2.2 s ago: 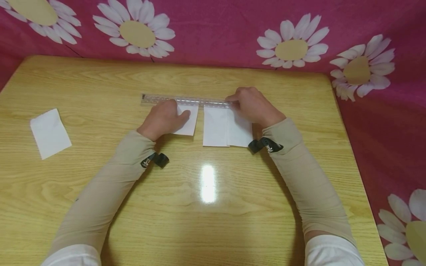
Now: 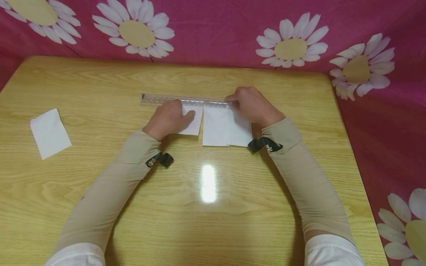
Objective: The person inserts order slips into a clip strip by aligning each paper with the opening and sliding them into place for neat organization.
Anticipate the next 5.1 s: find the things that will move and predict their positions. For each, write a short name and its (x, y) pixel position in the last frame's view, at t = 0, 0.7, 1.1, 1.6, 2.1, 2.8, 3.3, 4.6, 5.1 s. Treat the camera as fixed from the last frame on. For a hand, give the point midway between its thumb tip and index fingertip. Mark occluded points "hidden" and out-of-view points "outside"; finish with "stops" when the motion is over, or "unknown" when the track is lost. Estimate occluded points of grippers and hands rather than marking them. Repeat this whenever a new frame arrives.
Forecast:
white paper slip: (51, 134) (51, 134) (51, 134) (51, 134) (51, 134) (51, 134) (51, 134) (49, 124) (56, 113)
left hand: (191, 118) (191, 118) (188, 119) (166, 118) (132, 106) (83, 103) (61, 118) (58, 114) (65, 108)

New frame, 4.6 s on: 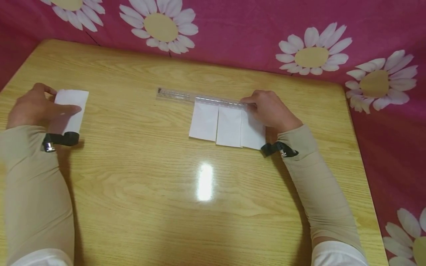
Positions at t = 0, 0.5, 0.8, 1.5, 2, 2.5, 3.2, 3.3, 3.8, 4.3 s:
white paper slip: (68, 112) (76, 101) (81, 95) (89, 88) (105, 87) (117, 89) (133, 97) (134, 98) (139, 102) (142, 103)
left hand: (74, 101) (81, 96) (87, 87) (88, 80) (100, 80) (113, 84) (129, 90) (131, 91) (137, 94) (140, 95)

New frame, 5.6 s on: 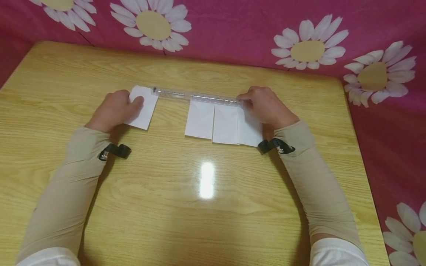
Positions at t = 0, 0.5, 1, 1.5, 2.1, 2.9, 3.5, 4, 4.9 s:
white paper slip: (141, 107) (142, 109) (144, 110) (147, 111) (149, 111) (151, 110) (153, 110) (156, 110) (160, 109)
left hand: (143, 103) (145, 104) (147, 106) (149, 105) (151, 107) (154, 106) (157, 108) (159, 109) (163, 110)

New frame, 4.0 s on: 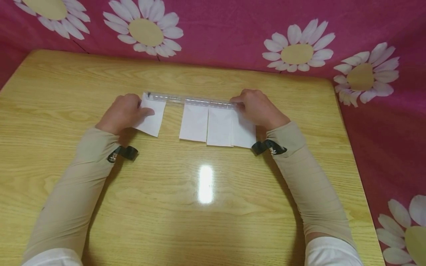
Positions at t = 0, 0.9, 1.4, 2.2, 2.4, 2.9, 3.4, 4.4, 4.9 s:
white paper slip: (150, 114) (154, 113) (155, 114) (159, 115) (160, 115) (162, 116) (163, 116) stops
left hand: (154, 113) (158, 114) (159, 115) (162, 115) (163, 115) (165, 116) (167, 116) (169, 116) (170, 117)

